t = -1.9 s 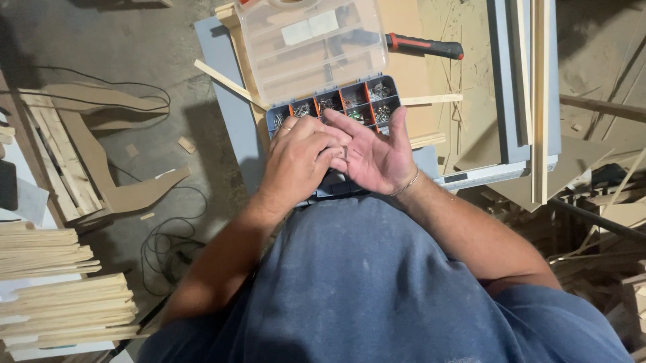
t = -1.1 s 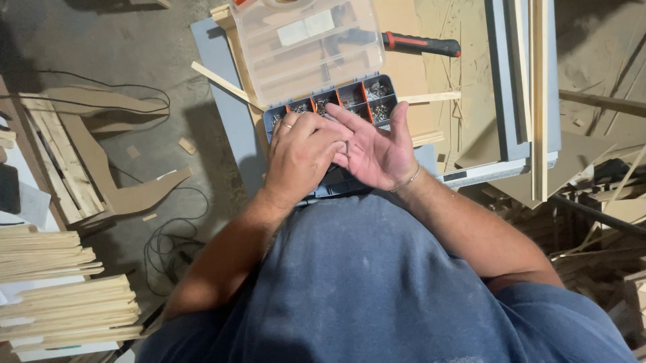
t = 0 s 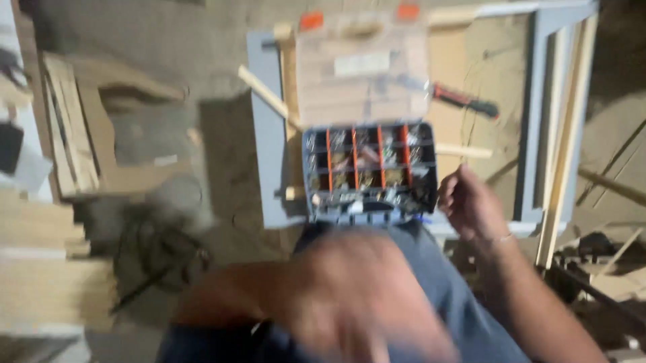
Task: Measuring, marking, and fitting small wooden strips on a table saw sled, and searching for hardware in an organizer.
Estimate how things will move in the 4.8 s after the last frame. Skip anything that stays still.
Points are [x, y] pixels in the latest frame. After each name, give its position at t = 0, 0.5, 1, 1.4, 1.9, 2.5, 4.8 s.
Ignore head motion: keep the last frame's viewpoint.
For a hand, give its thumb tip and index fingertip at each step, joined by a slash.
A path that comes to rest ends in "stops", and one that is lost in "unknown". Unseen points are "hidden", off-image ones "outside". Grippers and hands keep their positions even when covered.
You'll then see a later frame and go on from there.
plastic hardware organizer with clear lid: [365, 131] [365, 131] [367, 130] [368, 186] [368, 177] [370, 185] outside
left hand: [374, 279]/[413, 292] [355, 141]/[353, 148] [283, 33]/[304, 49] [299, 159]/[296, 158] [312, 200]/[308, 200] [323, 208]/[331, 201] [39, 14]/[36, 17]
right hand: [460, 168]/[451, 191] [463, 162]/[450, 181] [480, 174]/[464, 190] [457, 199]/[440, 212] [444, 202]/[439, 218] [422, 205]/[429, 222] [329, 105]/[337, 116]

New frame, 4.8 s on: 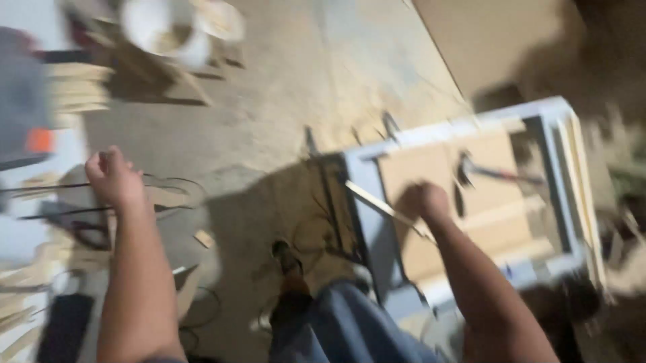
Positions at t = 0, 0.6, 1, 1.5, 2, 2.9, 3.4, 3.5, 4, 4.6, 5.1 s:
left hand: [116, 153]/[109, 157] [409, 215]/[406, 213] [408, 185]/[407, 185] [413, 185]/[411, 188] [412, 186]/[409, 186] [408, 185]/[403, 187] [403, 189]/[399, 190] [404, 189]/[401, 191] [417, 185]/[412, 185] [488, 321]/[489, 321] [460, 277]/[457, 276]
right hand: [412, 189]/[417, 196] [497, 215]/[491, 216] [529, 311]/[522, 309] [567, 358]/[556, 357] [545, 328]/[538, 325] [516, 210]/[518, 202] [512, 185]/[519, 173] [512, 185]/[519, 173] [495, 223]/[485, 215] [439, 244]/[437, 235] [491, 209]/[489, 203]

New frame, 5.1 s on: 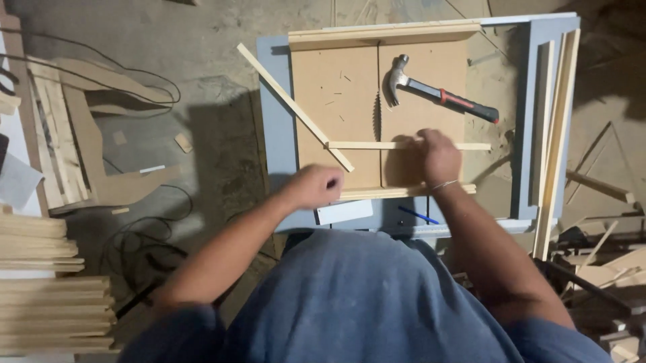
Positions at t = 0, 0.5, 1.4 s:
claw hammer with red and black handle: [440, 96] [439, 95] [438, 160]
thin wooden strip: [409, 146] [409, 146] [392, 149]
left hand: [337, 194]/[335, 193] [343, 168]/[344, 169] [349, 166]/[347, 165]
right hand: [419, 141]/[419, 134] [450, 104]/[450, 95] [436, 175]/[444, 162]

